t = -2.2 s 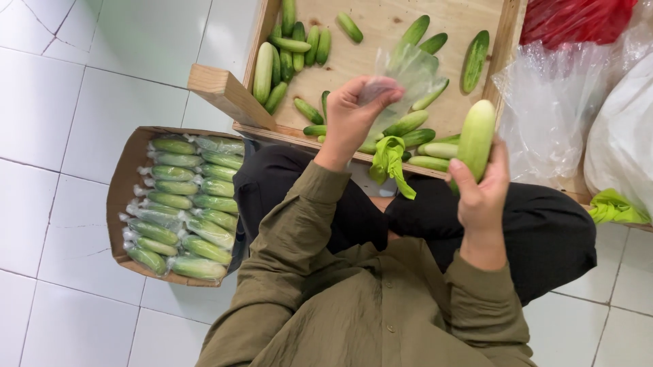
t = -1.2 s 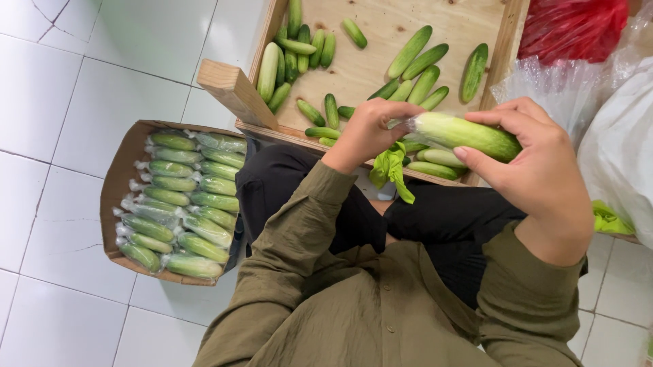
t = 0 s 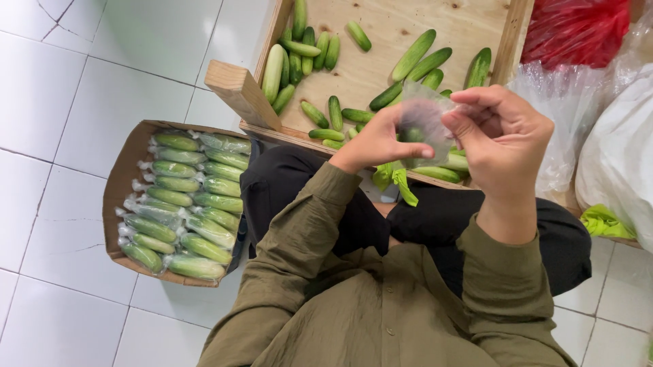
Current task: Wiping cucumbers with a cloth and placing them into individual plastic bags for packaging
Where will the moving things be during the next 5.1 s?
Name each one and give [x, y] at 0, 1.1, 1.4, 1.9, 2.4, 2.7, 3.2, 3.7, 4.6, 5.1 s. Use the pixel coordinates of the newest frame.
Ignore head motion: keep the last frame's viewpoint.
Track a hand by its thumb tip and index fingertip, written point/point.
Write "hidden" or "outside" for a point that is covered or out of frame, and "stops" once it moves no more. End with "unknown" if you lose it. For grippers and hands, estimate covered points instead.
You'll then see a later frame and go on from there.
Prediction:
large pale green cucumber: [415, 135] [395, 116] [389, 115] [388, 112] [391, 143] [389, 153] [384, 152] hidden hidden hidden
clear plastic bag: [424, 124] [385, 77] [376, 72] [379, 71] [381, 109] [384, 124] [382, 126] [422, 110] [428, 128] [431, 130]
left hand: [434, 155]/[444, 113] [409, 87]/[408, 87] [393, 82]/[393, 86] [399, 84]/[395, 87] [396, 82]/[402, 95] [393, 84]/[404, 97] [385, 87]/[392, 95] [418, 126]/[425, 123] [435, 135]/[422, 148] [426, 131]/[420, 138]
right hand: [441, 110]/[455, 100] [434, 138]/[439, 137] [402, 149]/[404, 152] [396, 141]/[400, 148] [400, 162]/[400, 160] [389, 176]/[392, 171] [395, 167]/[390, 156] [415, 147]/[418, 125] [432, 141]/[428, 113] [445, 128]/[439, 125]

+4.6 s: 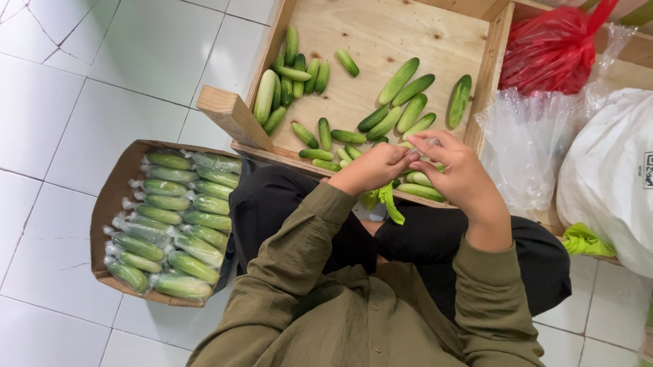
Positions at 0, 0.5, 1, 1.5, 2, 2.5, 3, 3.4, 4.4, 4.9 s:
large pale green cucumber: hidden hidden hidden [376, 174] [381, 195] hidden hidden hidden [398, 180] [399, 187]
clear plastic bag: [408, 151] [411, 152] [410, 142] [383, 168] [381, 191] [405, 160] [404, 142] [401, 140] [403, 172] [404, 177]
left hand: [415, 157]/[403, 169] [406, 154]/[401, 160] [406, 145]/[400, 151] [403, 149]/[397, 150] [404, 155]/[399, 151] [414, 150]/[407, 143] [408, 146]/[403, 143] [404, 145]/[400, 145] [409, 168]/[410, 161] [415, 167]/[415, 162]
right hand: [412, 163]/[407, 138] [424, 151]/[418, 148] [422, 137]/[418, 133] [402, 136]/[399, 134] [391, 152]/[386, 149] [377, 148]/[374, 151] [397, 152]/[401, 152] [401, 148]/[403, 150] [412, 159]/[413, 148] [413, 160]/[416, 159]

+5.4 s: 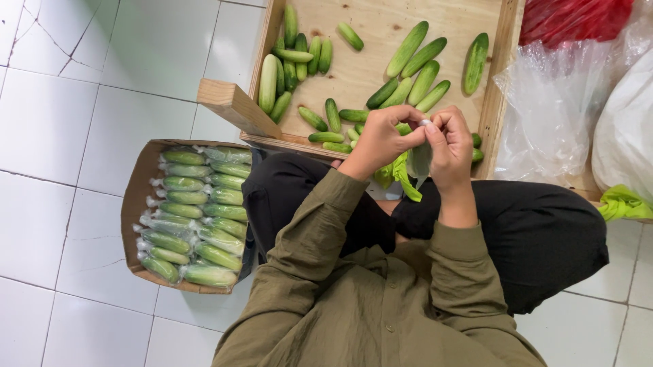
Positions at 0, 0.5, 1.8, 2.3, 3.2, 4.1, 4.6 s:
large pale green cucumber: [419, 159] [414, 162] [403, 178] [386, 151] [206, 204] [209, 226] [225, 244]
clear plastic bag: [420, 154] [416, 156] [407, 174] [385, 142] [203, 201] [206, 225] [221, 243]
left hand: [428, 131]/[428, 124] [422, 123]/[424, 118] [431, 138]/[440, 120] [387, 96]/[384, 78] [236, 234]/[218, 229] [226, 243]/[199, 233] [248, 187]/[233, 175]
right hand: [429, 121]/[432, 132] [427, 122]/[429, 135] [452, 115]/[450, 123] [397, 131]/[370, 115] [216, 219]/[217, 197] [234, 235]/[224, 215] [247, 174]/[243, 166]

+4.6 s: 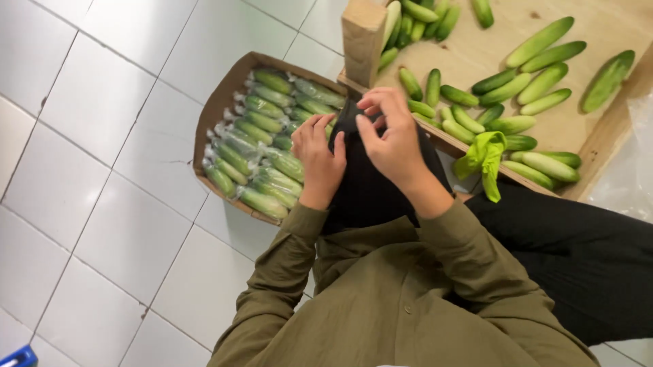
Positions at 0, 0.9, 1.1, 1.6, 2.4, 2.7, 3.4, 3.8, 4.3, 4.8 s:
lime green cloth: [483, 159] [490, 148] [490, 149] [478, 156] [549, 125] [549, 127] [566, 126] [571, 133] [551, 112] [528, 113]
small light green cucumber: [420, 108] [403, 111] [401, 112] hidden hidden hidden hidden [528, 125] hidden hidden
small green cucumber: [433, 87] [433, 87] [451, 83] [477, 59] [481, 54] stops
small dark-tipped cucumber: [459, 96] [459, 96] [478, 93] [489, 88] [494, 82] stops
left hand: [342, 132]/[333, 115] [422, 104]/[419, 107] [426, 113]/[424, 113] [468, 92]/[467, 91] [515, 115]/[528, 118] [543, 122]/[545, 129] [561, 123]/[572, 121] [549, 95]/[558, 96] [523, 104]/[521, 112] [519, 86]/[517, 97]
right hand: [360, 116]/[361, 107] [473, 165]/[487, 151] [474, 164]/[487, 151] [493, 155]/[490, 149] [541, 133]/[583, 106] [575, 112]/[553, 123] [589, 115]/[574, 113] [594, 132]/[587, 120] [547, 113]/[581, 96] [520, 121]/[546, 103]

